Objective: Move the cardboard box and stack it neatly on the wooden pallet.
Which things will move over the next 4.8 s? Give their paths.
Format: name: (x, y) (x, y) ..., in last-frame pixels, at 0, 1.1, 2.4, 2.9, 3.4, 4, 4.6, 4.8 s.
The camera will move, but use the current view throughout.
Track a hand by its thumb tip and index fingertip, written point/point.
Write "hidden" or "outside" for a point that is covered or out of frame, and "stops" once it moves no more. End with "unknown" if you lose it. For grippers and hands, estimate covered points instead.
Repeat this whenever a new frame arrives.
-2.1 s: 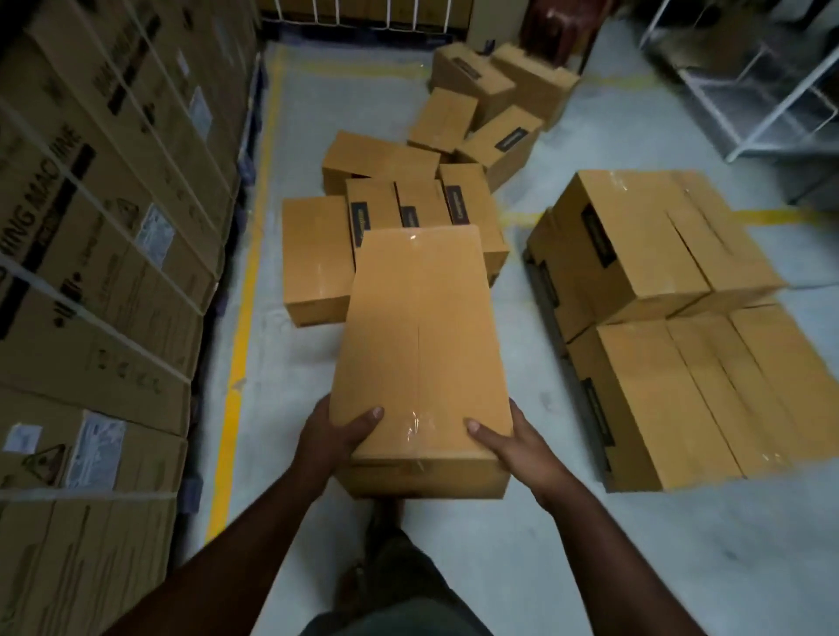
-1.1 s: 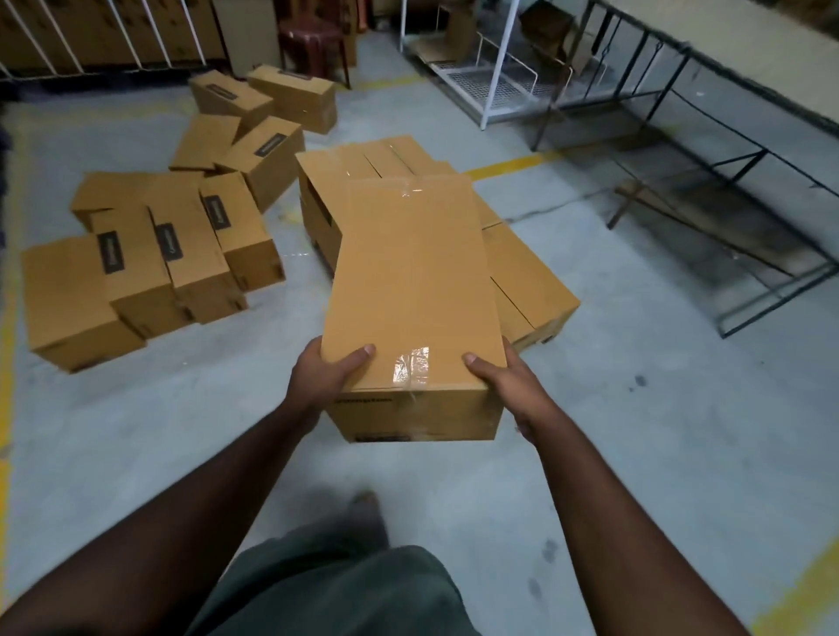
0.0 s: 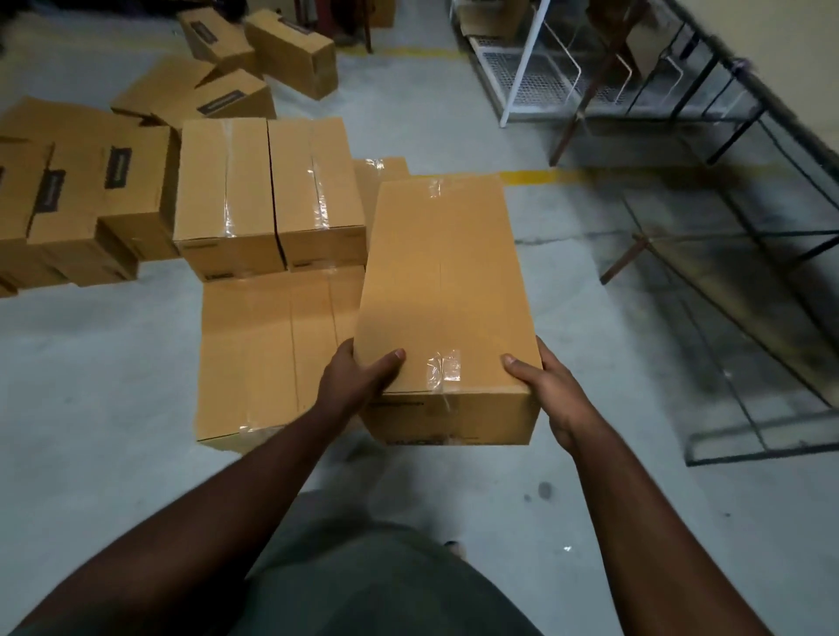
brown cardboard box: (446, 302) (442, 150) (390, 170) (392, 171) (392, 173) (393, 169) (395, 181) (395, 181)
left hand: (402, 353)/(368, 338) (438, 170)/(413, 171) (382, 222)/(358, 207) (384, 220)/(367, 213) (383, 224)/(366, 215) (394, 225)/(365, 206) (414, 242)/(405, 239) (402, 252)/(391, 246)
right hand: (505, 355)/(511, 333) (498, 171)/(495, 161) (433, 208)/(436, 191) (438, 205)/(436, 193) (439, 208)/(437, 195) (437, 207)/(439, 186) (461, 210)/(453, 199) (457, 223)/(448, 214)

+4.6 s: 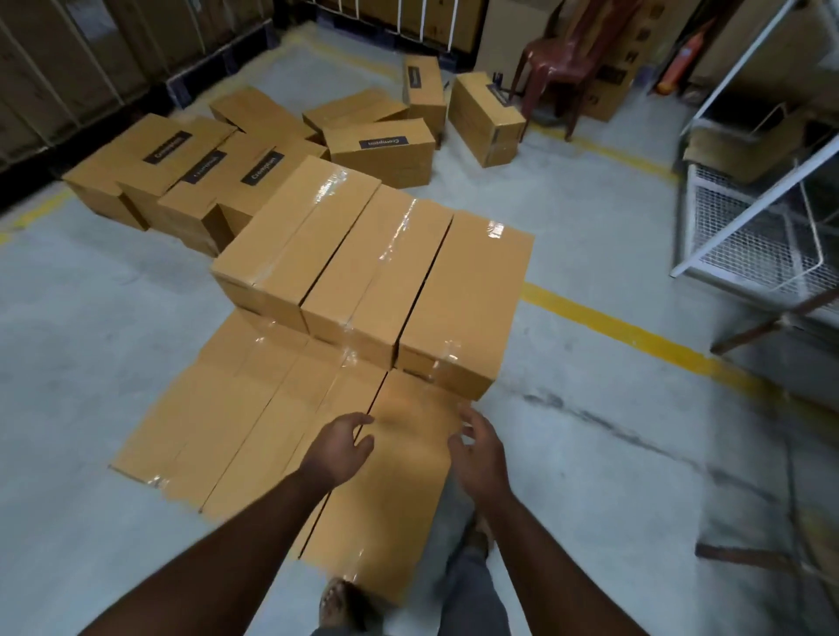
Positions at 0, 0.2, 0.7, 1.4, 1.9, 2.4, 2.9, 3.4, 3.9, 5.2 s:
brown cardboard box: (115, 168) (115, 168) (115, 168) (115, 168) (115, 168) (115, 168) (115, 168) (115, 168) (124, 148) outside
left hand: (369, 439)/(369, 421) (303, 471)/(307, 446) outside outside outside outside outside (39, 139)/(37, 140) (75, 172)/(73, 176) outside
right hand: (452, 435)/(457, 409) (399, 481)/(402, 452) outside/(220, 605) outside outside outside outside (59, 148)/(63, 154) (99, 181)/(115, 191) outside

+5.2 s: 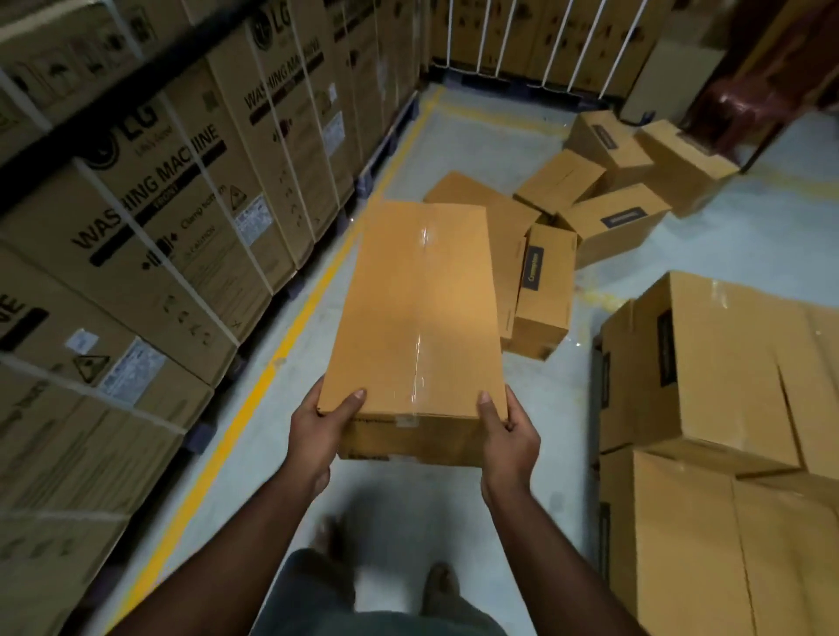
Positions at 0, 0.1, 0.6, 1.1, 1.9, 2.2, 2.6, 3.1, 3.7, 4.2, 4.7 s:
brown cardboard box: (419, 325) (438, 348) (477, 479) (632, 569) (710, 617) (682, 583) (674, 555) (668, 549) (689, 524) stops
left hand: (365, 391)/(344, 370) (383, 424)/(367, 402) outside outside outside outside outside outside outside outside outside
right hand: (485, 394)/(501, 384) (518, 434)/(536, 422) outside outside outside outside outside outside outside outside outside

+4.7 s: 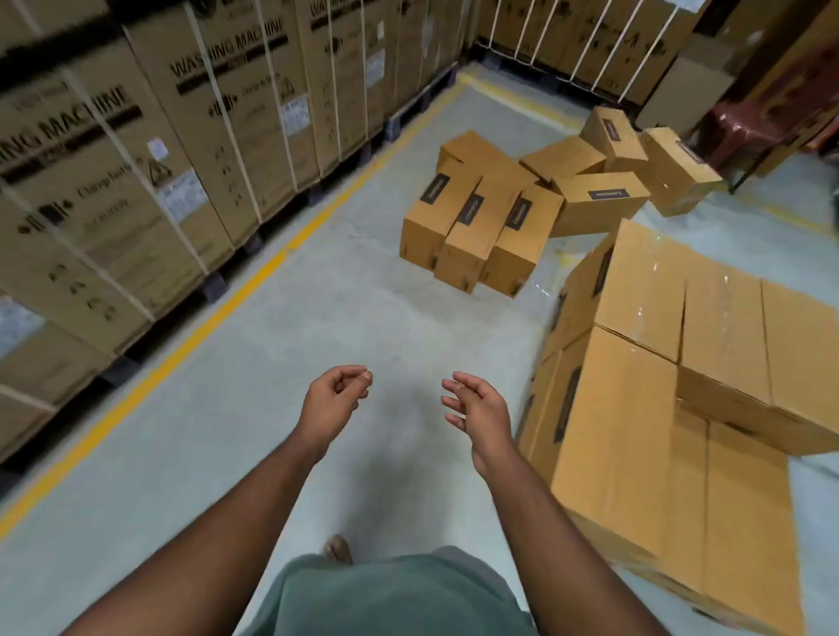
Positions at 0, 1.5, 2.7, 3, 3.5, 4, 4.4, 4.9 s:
brown cardboard box: (437, 212) (437, 212) (422, 192) (422, 188) (414, 192) (409, 169) (424, 149) (463, 189)
left hand: (366, 377)/(367, 375) (403, 173)/(404, 173) (408, 195)/(389, 183) (394, 175)/(378, 172) (394, 164)/(382, 171) (380, 146)/(380, 158) (390, 122)/(388, 122) (423, 162)/(421, 158)
right hand: (453, 387)/(452, 379) (427, 183)/(431, 186) (424, 202)/(421, 204) (408, 190)/(418, 209) (412, 197)/(411, 215) (426, 164)/(436, 163) (453, 132)/(462, 137) (505, 186)/(517, 168)

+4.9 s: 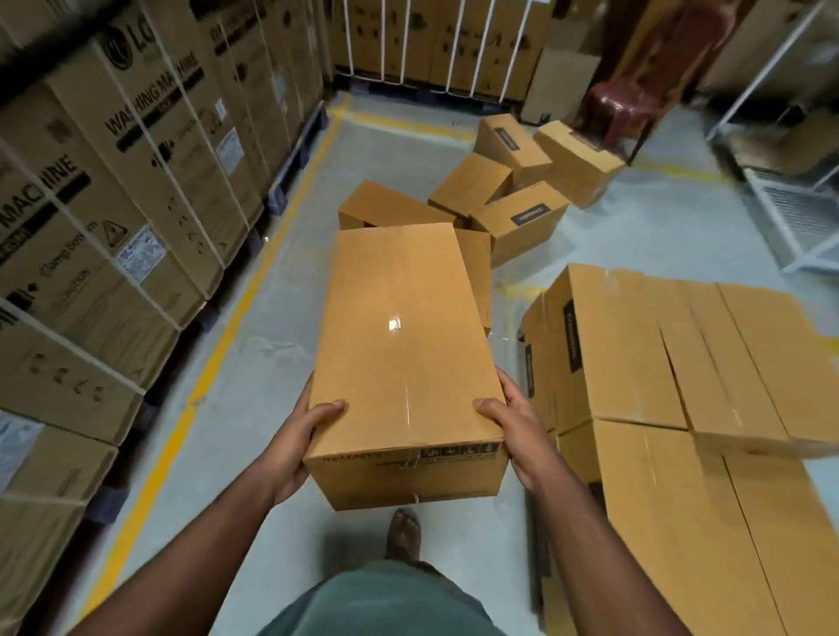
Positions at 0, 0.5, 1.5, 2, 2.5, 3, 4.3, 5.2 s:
brown cardboard box: (404, 361) (470, 573) outside outside (785, 586) (734, 567) (706, 536) (726, 502)
left hand: (345, 403)/(335, 370) outside outside outside outside outside outside outside
right hand: (476, 404)/(483, 366) outside outside outside outside outside outside outside

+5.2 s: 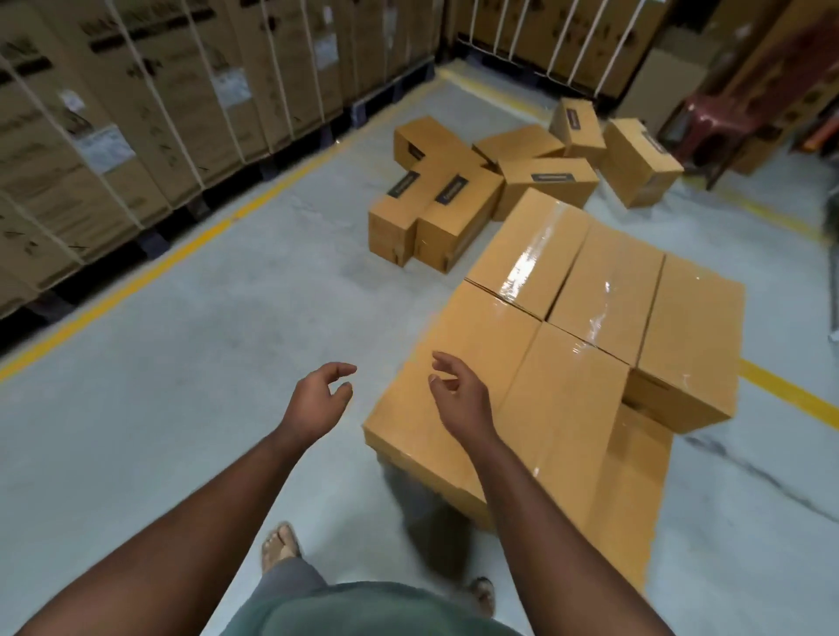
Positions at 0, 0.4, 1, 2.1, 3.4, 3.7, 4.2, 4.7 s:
brown cardboard box: (406, 210) (406, 210) (406, 210) (406, 210) (390, 186) (374, 168) (352, 130) (314, 146)
left hand: (345, 389)/(354, 373) (208, 312)/(216, 306) (242, 181)/(248, 180) (360, 164)/(363, 165) (363, 189)/(349, 191) (350, 163)/(344, 168) (313, 112)/(311, 122) (251, 132)/(254, 132)
right hand: (433, 377)/(432, 354) (285, 302)/(294, 288) (301, 181)/(305, 176) (385, 169)/(392, 173) (378, 206)/(388, 219) (377, 179)/(387, 179) (359, 128)/(376, 136) (324, 147)/(352, 148)

